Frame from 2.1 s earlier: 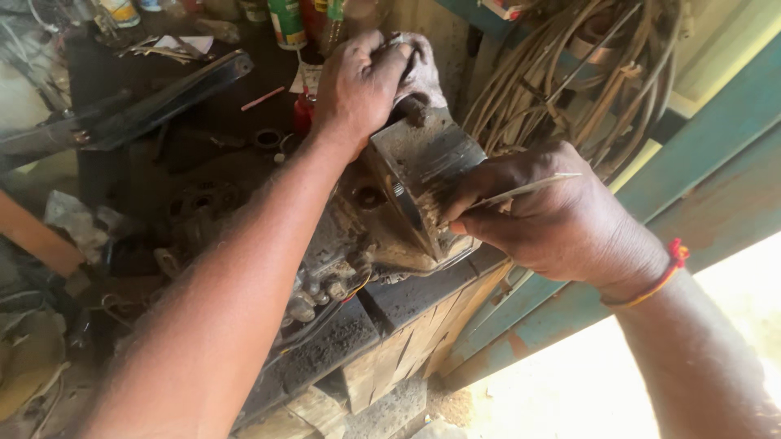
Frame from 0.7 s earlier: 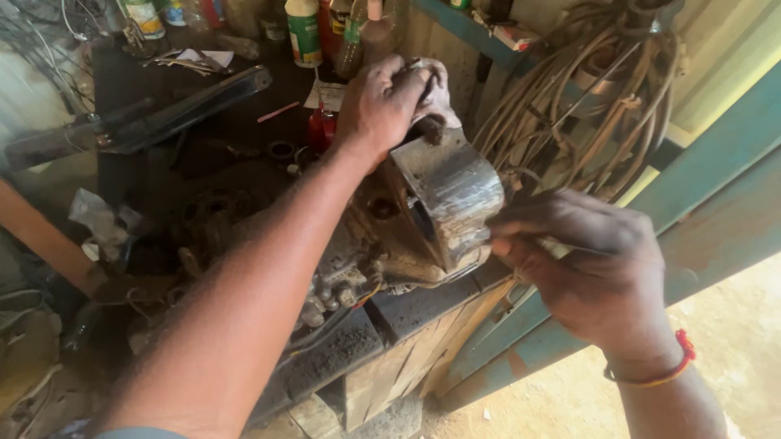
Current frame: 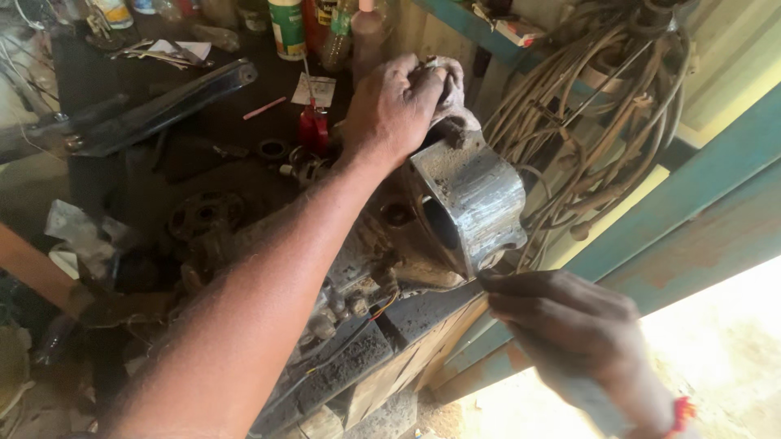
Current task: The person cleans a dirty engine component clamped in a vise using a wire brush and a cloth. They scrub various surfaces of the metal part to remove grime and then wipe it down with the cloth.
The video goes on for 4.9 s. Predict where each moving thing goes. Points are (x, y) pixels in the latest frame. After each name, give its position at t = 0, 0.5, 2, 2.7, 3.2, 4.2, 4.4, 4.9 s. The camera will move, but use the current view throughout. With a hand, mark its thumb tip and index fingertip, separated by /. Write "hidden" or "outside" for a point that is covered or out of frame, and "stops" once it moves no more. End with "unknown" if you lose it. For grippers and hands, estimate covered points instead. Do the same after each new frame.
flat metal scraper blade: (564, 360) (574, 284) (517, 205) (488, 269) (458, 348) (566, 275) (595, 230) (504, 321)
right hand: (487, 298)/(485, 300) (517, 234)/(513, 213) (451, 174)/(459, 182) (436, 232)/(427, 228) (421, 297)/(418, 284) (545, 202)/(541, 200) (548, 198)/(542, 199) (489, 258)/(479, 260)

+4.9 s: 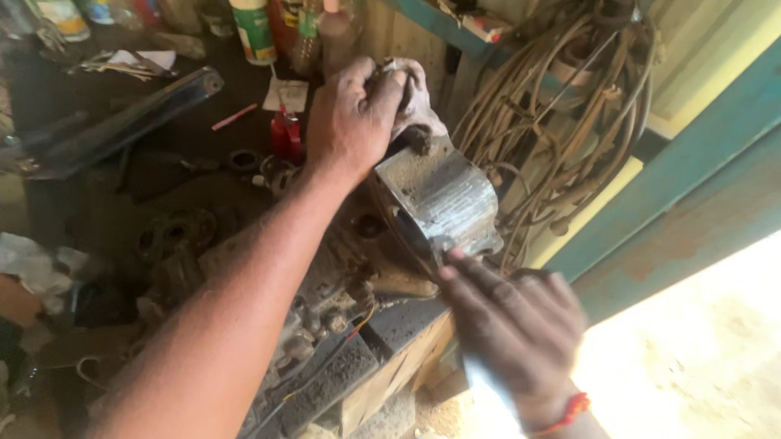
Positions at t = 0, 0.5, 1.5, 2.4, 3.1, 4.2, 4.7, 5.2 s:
flat metal scraper blade: (476, 335) (536, 284) (520, 284) (548, 262) (539, 244) (568, 303) (471, 304) (453, 296)
crumpled pinkish-white cloth: (414, 95) (298, 36) (15, 380) (95, 334) (185, 320) (203, 318) (201, 315) (203, 311)
left hand: (396, 74)/(382, 94) outside/(271, 20) (50, 378)/(48, 368) (105, 331)/(95, 335) (189, 329)/(162, 328) (203, 325)/(178, 324) (202, 325)/(175, 324) (205, 321)/(179, 317)
right hand: (457, 271)/(447, 274) (490, 218)/(492, 211) (489, 272)/(488, 255) (502, 251)/(506, 247) (473, 253)/(478, 243) (543, 314)/(526, 293) (475, 331)/(473, 281) (470, 318)/(453, 281)

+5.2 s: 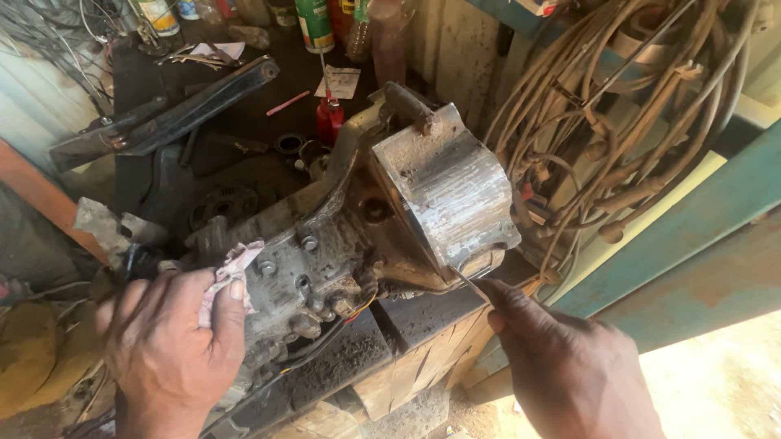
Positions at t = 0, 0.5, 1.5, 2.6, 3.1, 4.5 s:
flat metal scraper blade: (481, 294) (468, 276) (503, 311) (477, 282) (475, 273) (527, 253)
crumpled pinkish-white cloth: (232, 276) (242, 278) (239, 279) (245, 274) (250, 273) (242, 280)
left hand: (232, 285)/(211, 279) (245, 291)/(227, 276) (244, 287)/(223, 282) (247, 306)/(228, 291) stops
right hand: (498, 322)/(482, 278) (476, 299)/(469, 261) (529, 319)/(517, 298) (490, 299)/(479, 269) (512, 303)/(486, 266) (473, 253)/(473, 252)

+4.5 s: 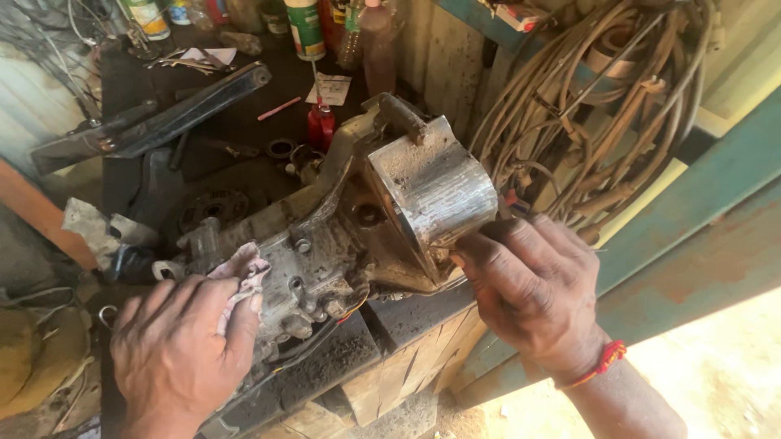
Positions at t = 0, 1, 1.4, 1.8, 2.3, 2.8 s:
flat metal scraper blade: (512, 246) (517, 260) (509, 244) (527, 266) (524, 279) (555, 253)
right hand: (464, 248)/(464, 246) (461, 255)/(457, 248) (469, 249)/(471, 247) (471, 264)/(488, 275) (477, 268)/(489, 269) (521, 239)/(543, 244)

